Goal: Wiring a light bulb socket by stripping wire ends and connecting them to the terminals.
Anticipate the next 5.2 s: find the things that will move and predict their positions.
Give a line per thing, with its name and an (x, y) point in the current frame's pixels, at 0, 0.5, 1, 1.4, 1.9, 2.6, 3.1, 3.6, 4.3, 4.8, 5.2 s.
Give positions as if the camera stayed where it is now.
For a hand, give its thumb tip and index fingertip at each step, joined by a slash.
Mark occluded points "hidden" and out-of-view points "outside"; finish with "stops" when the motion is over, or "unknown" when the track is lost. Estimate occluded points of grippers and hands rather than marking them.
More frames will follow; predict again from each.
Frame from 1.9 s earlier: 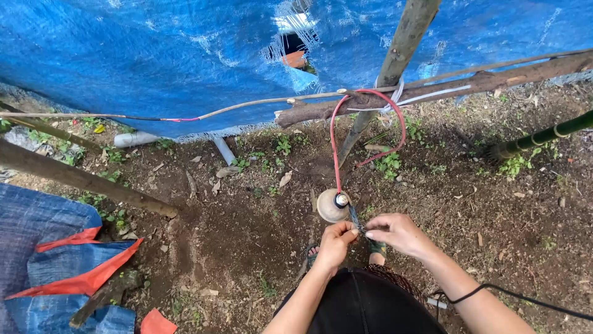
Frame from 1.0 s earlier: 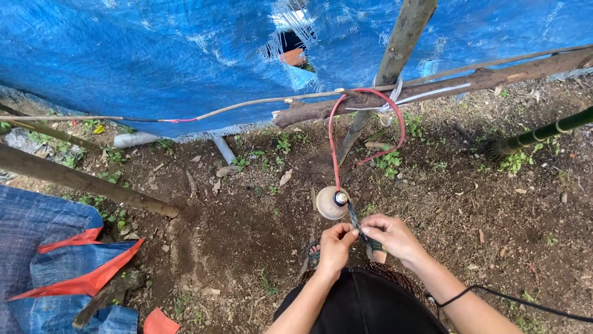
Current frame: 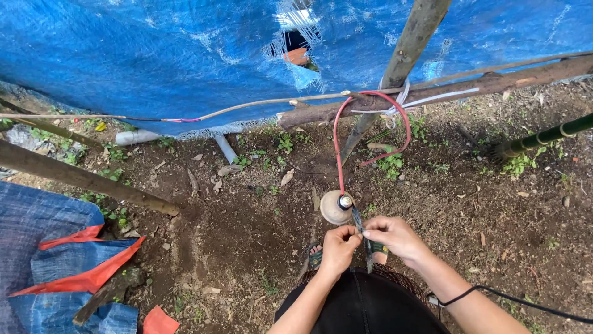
right hand: (363, 235)/(361, 234) (370, 235)/(372, 239) (365, 234)/(368, 238) (363, 236)/(367, 239) (365, 237)/(365, 230) (359, 229)/(366, 236) (364, 227)/(370, 240) (362, 230)/(363, 235) (364, 238)/(372, 241) (362, 235)/(358, 233) (363, 232)/(359, 233)

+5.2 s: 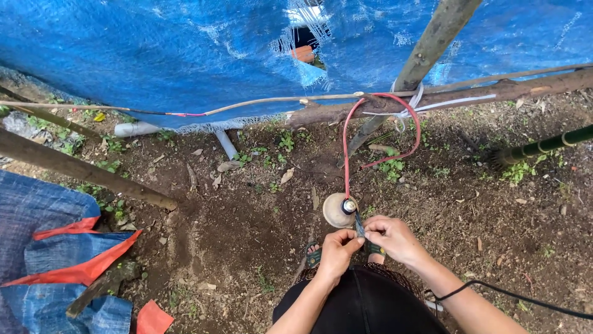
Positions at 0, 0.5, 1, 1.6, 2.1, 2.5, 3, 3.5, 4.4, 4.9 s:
black-taped wire with attached light bulb socket: (360, 229) (363, 232) (364, 232) (369, 238) (364, 240) (366, 240) (361, 238) stops
left hand: (364, 238)/(361, 244) (365, 244)/(362, 246) (367, 244)/(367, 247) (368, 254)/(368, 253) (365, 250)/(366, 253) (356, 248)/(359, 246) (362, 254)/(361, 258) (360, 254)/(359, 258) (356, 246)/(358, 252) (355, 247)/(359, 252)
right hand: (366, 235)/(362, 235) (369, 241)/(369, 245) (366, 239)/(363, 243) (367, 237)/(371, 243) (366, 248)/(365, 253) (367, 246)/(376, 257) (365, 246)/(370, 256) (362, 244)/(366, 253) stops

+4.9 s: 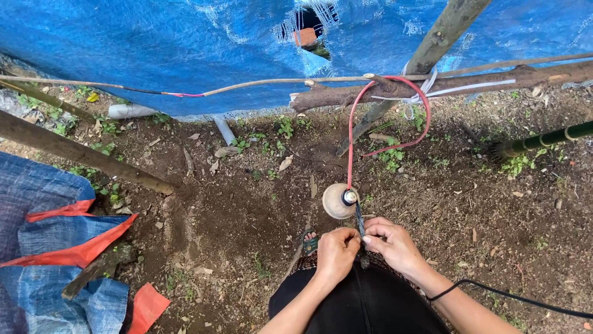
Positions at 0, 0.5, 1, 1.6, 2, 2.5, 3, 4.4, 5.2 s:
left hand: (356, 238)/(360, 242) (356, 240)/(359, 242) (358, 240)/(362, 246) (359, 243)/(363, 245) (360, 240)/(362, 242) (358, 236)/(361, 241) (360, 239)/(360, 244) (363, 246)/(362, 250) (360, 249)/(361, 253)
right hand: (364, 238)/(363, 242) (364, 238)/(365, 244) (366, 240)/(365, 242) (366, 242)/(371, 250) (366, 240)/(367, 243) (366, 239)/(366, 243) (366, 243)/(366, 242) (366, 239)/(373, 253) (366, 245)/(363, 251)

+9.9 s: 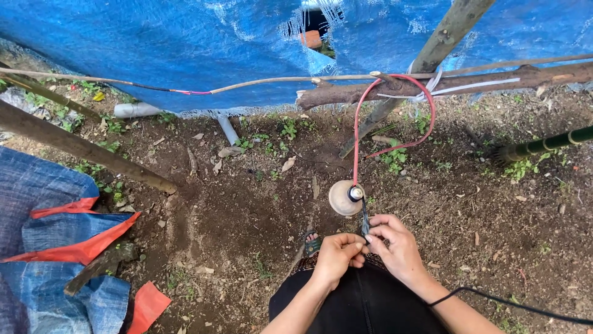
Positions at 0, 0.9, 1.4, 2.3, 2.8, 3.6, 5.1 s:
black-taped wire with attached light bulb socket: (365, 226) (365, 232) (377, 230) (367, 230) (367, 230) (371, 237) (370, 232)
right hand: (369, 237)/(369, 237) (366, 244)/(373, 252) (379, 237)/(380, 242) (370, 238)/(370, 238) (370, 239)/(370, 242) (373, 247)/(371, 249) (373, 243)/(375, 244)

